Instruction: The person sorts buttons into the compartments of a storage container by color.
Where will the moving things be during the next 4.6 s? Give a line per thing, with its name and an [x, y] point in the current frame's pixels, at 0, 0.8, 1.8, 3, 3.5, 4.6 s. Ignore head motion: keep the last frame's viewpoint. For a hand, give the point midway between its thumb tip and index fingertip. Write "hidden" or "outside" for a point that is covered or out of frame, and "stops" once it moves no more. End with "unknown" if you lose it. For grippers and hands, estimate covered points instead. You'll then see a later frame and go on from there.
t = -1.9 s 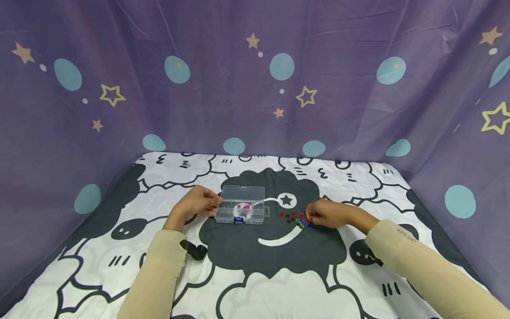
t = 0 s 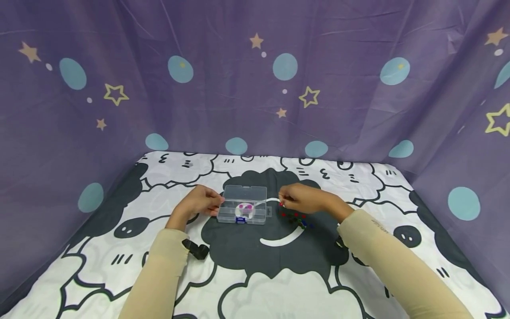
red button: [282, 204] [264, 204] [263, 211] stops
right hand: [278, 204] [260, 202] [271, 202] [301, 214] [299, 216] [293, 210]

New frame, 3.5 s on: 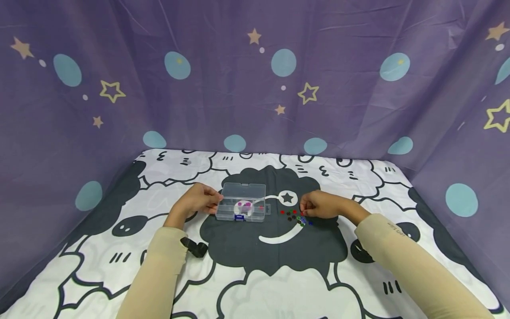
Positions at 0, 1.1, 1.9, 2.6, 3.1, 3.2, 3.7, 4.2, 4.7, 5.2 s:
red button: [303, 213] [296, 208] [280, 202] [264, 199] [261, 202] [259, 210] stops
right hand: [298, 214] [292, 208] [276, 202] [261, 198] [256, 201] [256, 200] [267, 199] [283, 206] [292, 211] [290, 211]

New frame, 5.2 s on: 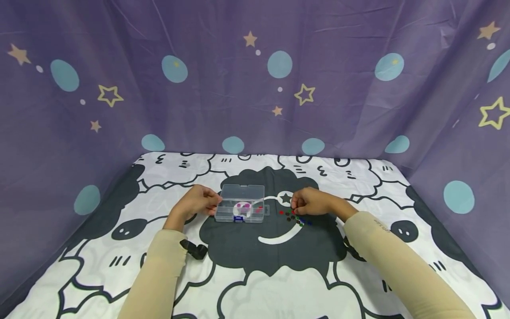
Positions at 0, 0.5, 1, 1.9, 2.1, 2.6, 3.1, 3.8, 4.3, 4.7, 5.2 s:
red button: [294, 212] [294, 211] [292, 207] [281, 202] [276, 202] [264, 203] [258, 206] stops
right hand: [289, 212] [290, 211] [290, 207] [278, 201] [273, 200] [261, 201] [254, 200] [277, 208] [277, 212] [277, 213] [279, 209]

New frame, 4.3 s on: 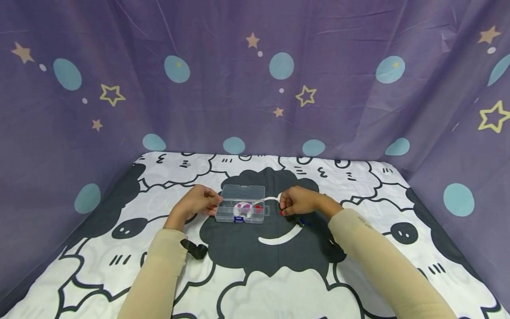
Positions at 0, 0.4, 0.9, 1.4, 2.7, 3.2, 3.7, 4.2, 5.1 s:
red button: [282, 214] [282, 213] [283, 209] [278, 207] [263, 204] [257, 205] [257, 208] hidden hidden
right hand: [277, 213] [277, 214] [280, 209] [275, 207] [259, 204] [252, 204] [258, 203] [272, 206] [284, 211]

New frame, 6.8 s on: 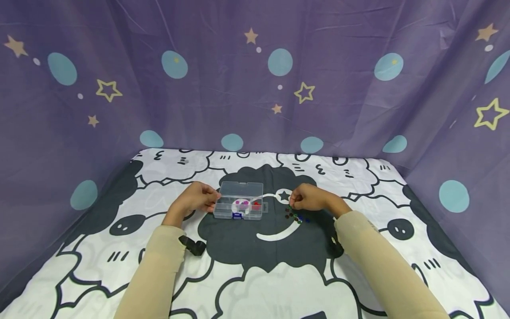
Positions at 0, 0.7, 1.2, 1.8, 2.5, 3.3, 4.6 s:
green button: [291, 207] [290, 207] [290, 204] [281, 201] [267, 206] [264, 206] hidden
right hand: [286, 207] [286, 208] [286, 204] [277, 201] [261, 206] [260, 205] [291, 209]

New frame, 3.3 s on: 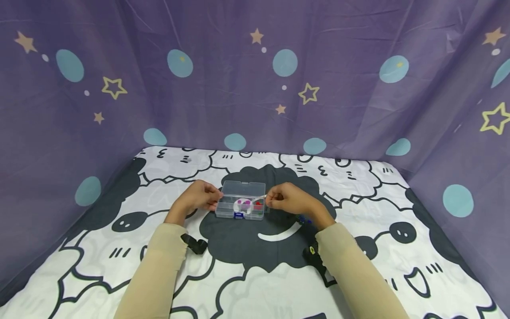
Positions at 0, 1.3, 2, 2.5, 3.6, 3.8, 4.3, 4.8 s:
green button: [299, 218] [299, 218] [298, 217] [298, 217] [295, 205] [293, 204] [286, 202] [273, 203]
right hand: [262, 205] [293, 210] [294, 217] [294, 217] [291, 203] [289, 203] [282, 203] [269, 203]

